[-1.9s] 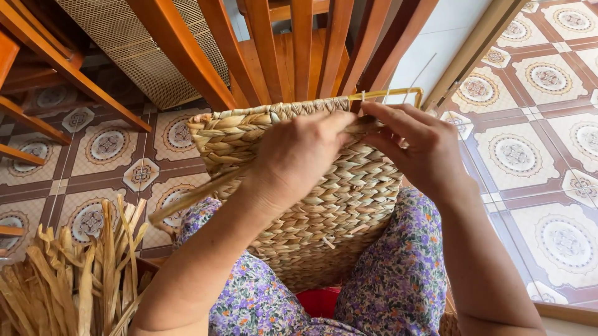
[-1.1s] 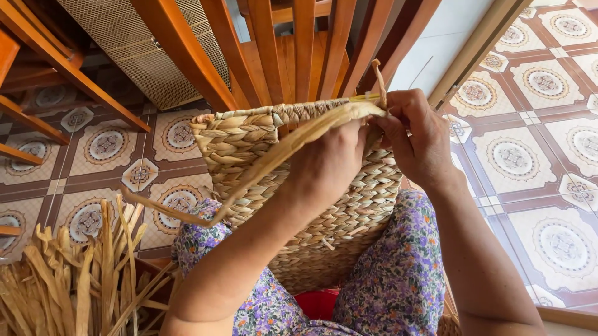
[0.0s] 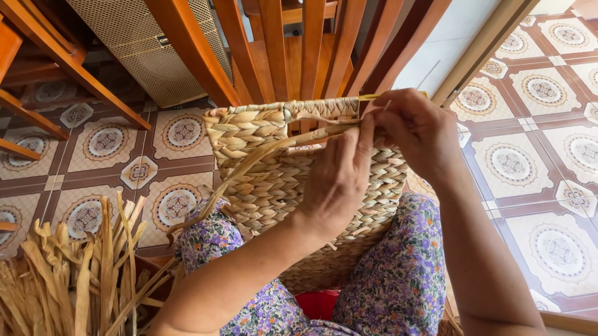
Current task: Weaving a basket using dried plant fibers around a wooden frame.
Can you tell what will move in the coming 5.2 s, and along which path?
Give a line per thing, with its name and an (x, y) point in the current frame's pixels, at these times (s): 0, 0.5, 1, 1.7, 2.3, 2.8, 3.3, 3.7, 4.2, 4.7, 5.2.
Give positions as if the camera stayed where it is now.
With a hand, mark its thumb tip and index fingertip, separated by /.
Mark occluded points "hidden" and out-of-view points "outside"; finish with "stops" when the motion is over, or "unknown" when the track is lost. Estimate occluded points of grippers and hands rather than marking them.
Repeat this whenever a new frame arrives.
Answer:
long tan fiber strand: (248, 163) (228, 175) (237, 213) (213, 211) (222, 209) (220, 208) (213, 209) (213, 209) (213, 209) (213, 209) (226, 204)
short dark-tipped fiber strand: (354, 145) (319, 123) (278, 98) (379, 109) (423, 130) (406, 118) (386, 102) (316, 136) (319, 140) (361, 100) (496, 113)
left hand: (362, 154)/(366, 117) (352, 138)/(334, 131) (344, 137)/(342, 136) (365, 105)/(368, 94) (366, 131)/(361, 110) (343, 134)/(337, 118) (342, 131)/(337, 129) (288, 146)/(293, 146) (304, 146)/(294, 138) (307, 128)/(309, 117) (354, 146)/(349, 132)
right hand: (384, 112)/(381, 108) (362, 116)/(365, 107) (372, 123)/(370, 112) (382, 128)/(381, 122) (366, 109)/(350, 104) (356, 109)/(338, 111) (380, 76)/(367, 80) (489, 82)/(469, 92) (365, 120)/(360, 108) (345, 133)/(351, 116) (398, 106)/(402, 102)

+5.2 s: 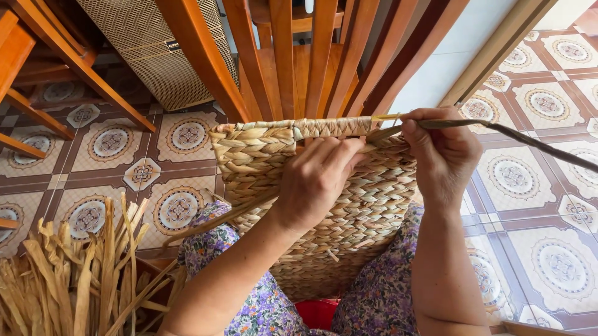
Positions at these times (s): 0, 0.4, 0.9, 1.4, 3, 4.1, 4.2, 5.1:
long tan fiber strand: (234, 212) (239, 197) (253, 199) (258, 192) (385, 132) (492, 161) (486, 163) (406, 200)
short dark-tipped fiber strand: (505, 131) (485, 146) (439, 223) (368, 224) (325, 181) (322, 214) (360, 208) (404, 124)
left hand: (361, 158)/(357, 144) (350, 132)/(352, 131) (359, 146)/(359, 146) (367, 159)/(376, 131) (361, 142)/(365, 138) (361, 151)/(378, 123) (368, 147)/(384, 123) (384, 125)/(385, 123)
right hand: (407, 120)/(411, 117) (407, 141)/(417, 138) (370, 209)/(369, 197) (408, 123)/(379, 109) (471, 109)/(472, 98) (562, 181)/(564, 181) unknown

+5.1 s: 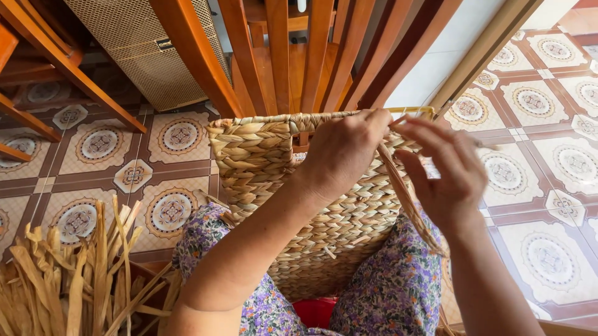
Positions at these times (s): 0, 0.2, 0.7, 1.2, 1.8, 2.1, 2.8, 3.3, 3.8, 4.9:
long tan fiber strand: (404, 196) (406, 196) (406, 193) (411, 150) (510, 101) (436, 133) (409, 137) (429, 130) (422, 165) (454, 126)
short dark-tipped fiber strand: (402, 121) (419, 127) (439, 141) (453, 138) (459, 154) (463, 161) (482, 149) (530, 101) (482, 124) (513, 141)
left hand: (382, 122)/(382, 120) (378, 123)/(387, 118) (383, 129)/(390, 125) (395, 128)/(393, 121) (395, 118)/(393, 118) (404, 128)/(409, 127) (402, 116)/(398, 111) (402, 121)/(398, 121) (404, 123)/(400, 124) (421, 128)/(417, 111)
right hand: (389, 150)/(399, 136) (400, 144)/(415, 114) (406, 135)/(414, 133) (413, 170)/(415, 162) (403, 138)/(410, 136) (442, 134)/(454, 127) (404, 145)/(413, 132) (436, 131)/(438, 122) (434, 126)/(437, 121) (475, 117)/(489, 112)

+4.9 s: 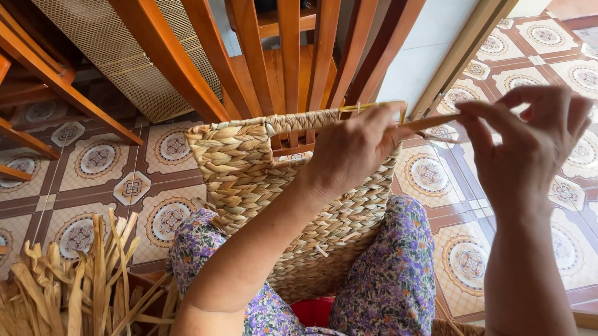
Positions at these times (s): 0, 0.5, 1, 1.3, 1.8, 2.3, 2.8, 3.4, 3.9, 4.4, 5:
woven basket on frame: (299, 203) (298, 204) (297, 208) (297, 207) (297, 208) (296, 207) (296, 208) (297, 207) (297, 208) (297, 207) (299, 216)
long tan fiber strand: (435, 121) (399, 88) (390, 82) (403, 58) (391, 118) (472, 102) (321, 182) (428, 194) (421, 197) (440, 192) (442, 212)
short dark-tipped fiber strand: (439, 138) (412, 143) (400, 145) (423, 147) (423, 147) (423, 147) (412, 134) (389, 119) (367, 105) hidden hidden
left hand: (402, 125)/(397, 108) (406, 151)/(398, 122) (404, 132)/(391, 119) (392, 124)/(386, 115) (387, 124)/(388, 104) (397, 130)/(393, 104) (389, 124)/(392, 115) (386, 132)/(390, 114) (389, 128)/(387, 116) (399, 133)/(394, 129) (449, 151)/(461, 136)
right hand: (455, 111)/(467, 106) (399, 123)/(402, 115) (401, 111)/(392, 104) (403, 116)/(392, 108) (407, 115)/(396, 108) (595, 81)/(560, 99) (422, 143)/(418, 131) (407, 124)/(401, 105) (410, 131)/(399, 120) (399, 127)/(397, 113) (411, 127)/(405, 120)

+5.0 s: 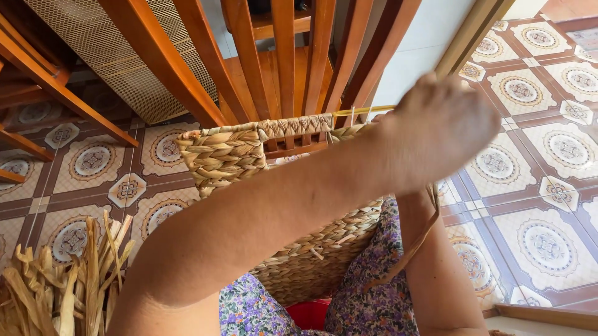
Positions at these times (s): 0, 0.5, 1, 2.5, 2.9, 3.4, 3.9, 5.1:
long tan fiber strand: (434, 205) (432, 191) (426, 189) (427, 191) (426, 190) (428, 193) (431, 198) (437, 203)
golden dried fiber strand: hidden hidden hidden (244, 67) (344, 32) (244, 187) (387, 113) hidden
left hand: (436, 144)/(448, 129) (330, 159)/(324, 155) (135, 265)/(125, 265) (197, 128)/(227, 120) (318, 56)/(332, 59) (383, 128)/(366, 131) (384, 123)/(370, 120) (401, 144)/(425, 120)
right hand: (400, 121)/(395, 115) (388, 125)/(384, 115) (390, 123)/(389, 116) (391, 125)/(390, 118) (390, 125)/(388, 118) (392, 126)/(390, 118) (404, 107)/(389, 100) (587, 307)/(554, 282)

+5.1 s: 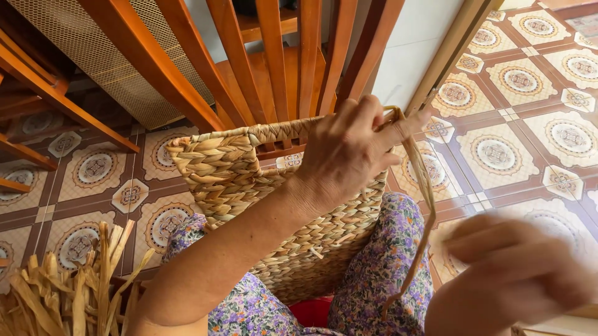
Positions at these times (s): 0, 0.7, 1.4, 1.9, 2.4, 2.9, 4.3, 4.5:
long tan fiber strand: (429, 196) (390, 194) (466, 199) (359, 187) (378, 215) (227, 152) (378, 50) (419, 60)
golden dried fiber strand: hidden (302, 210) (286, 208) (317, 207) (361, 230) (347, 192) (296, 189) (363, 163)
left hand: (392, 138)/(414, 113) (364, 157)/(372, 139) (338, 164)/(357, 157) (365, 111)/(365, 94) (373, 155)/(376, 146) (285, 144)/(287, 150) (331, 97)/(347, 101) (360, 107)/(358, 102)
right hand: (565, 289)/(533, 265) (397, 105)/(395, 110) (413, 119)/(408, 114) (389, 100)/(385, 99) (369, 108)/(368, 111) (376, 106)/(378, 107) (364, 110)/(368, 109) (375, 106)/(376, 99)

